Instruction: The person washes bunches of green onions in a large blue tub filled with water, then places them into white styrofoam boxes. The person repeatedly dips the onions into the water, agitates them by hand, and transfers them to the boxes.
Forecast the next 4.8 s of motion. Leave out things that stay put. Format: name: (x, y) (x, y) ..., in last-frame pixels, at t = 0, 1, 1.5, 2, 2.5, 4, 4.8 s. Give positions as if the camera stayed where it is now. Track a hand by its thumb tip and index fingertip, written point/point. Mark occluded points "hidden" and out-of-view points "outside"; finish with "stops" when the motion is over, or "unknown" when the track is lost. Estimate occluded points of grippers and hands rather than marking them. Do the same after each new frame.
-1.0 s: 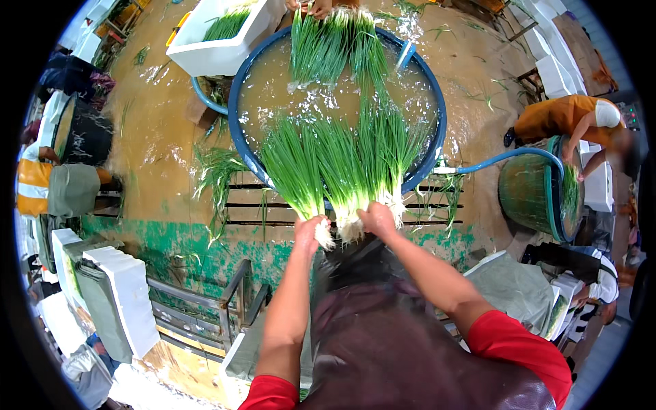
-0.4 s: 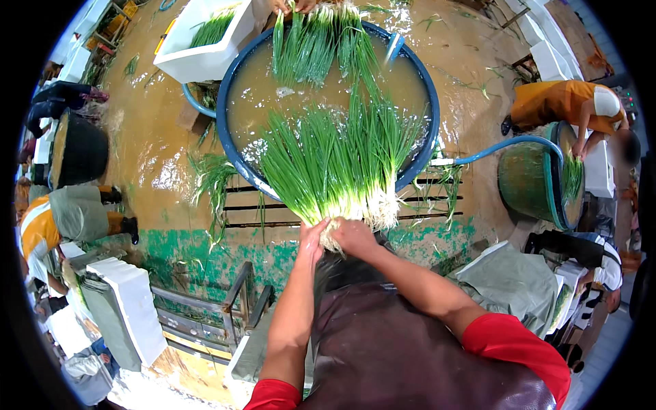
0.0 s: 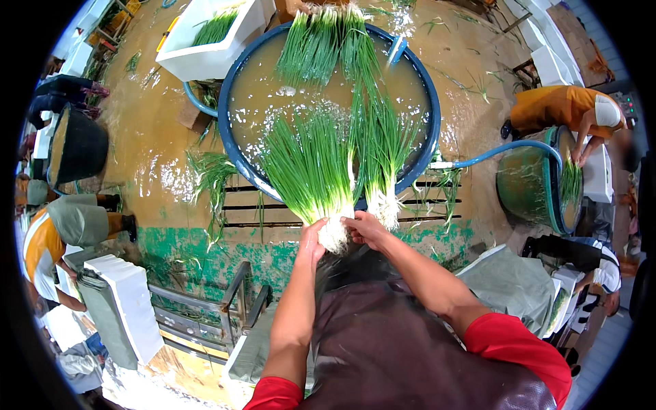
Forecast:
left hand: (327, 220)/(328, 212) (318, 222)/(320, 212) (318, 217)/(322, 210) (320, 219)/(319, 211) (321, 218)/(320, 211) (325, 222)/(308, 214) (337, 219)/(299, 210)
right hand: (342, 219)/(349, 221) (373, 200)/(372, 187) (328, 213)/(337, 210) (345, 207)/(351, 196) (356, 209)/(357, 208) (340, 234)/(342, 230) (344, 216)/(347, 216)

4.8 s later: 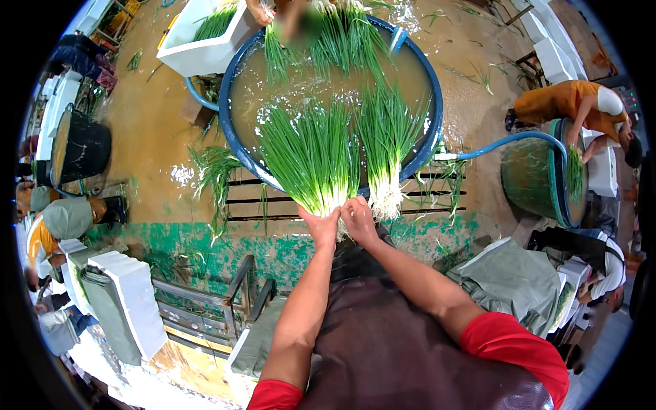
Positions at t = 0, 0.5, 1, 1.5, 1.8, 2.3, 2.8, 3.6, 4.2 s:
bunch of green onions: (387, 151) (387, 151) (387, 151) (406, 137) (388, 145) (403, 138) (421, 130) (388, 153) (392, 155)
left hand: (339, 208)/(301, 201) (337, 203)/(306, 199) (335, 205)/(307, 203) (335, 206)/(309, 204) (336, 206)/(309, 204) (329, 208)/(304, 205) (363, 195)/(364, 188) (315, 228)/(314, 222) (318, 209)/(310, 198)
right hand: (346, 205)/(349, 205) (343, 210)/(345, 211) (398, 217)/(405, 213) (416, 175)/(417, 175) (384, 188)/(397, 175) (420, 181)/(423, 170) (427, 172)/(424, 161) (379, 214)/(382, 207) (391, 204)/(387, 193)

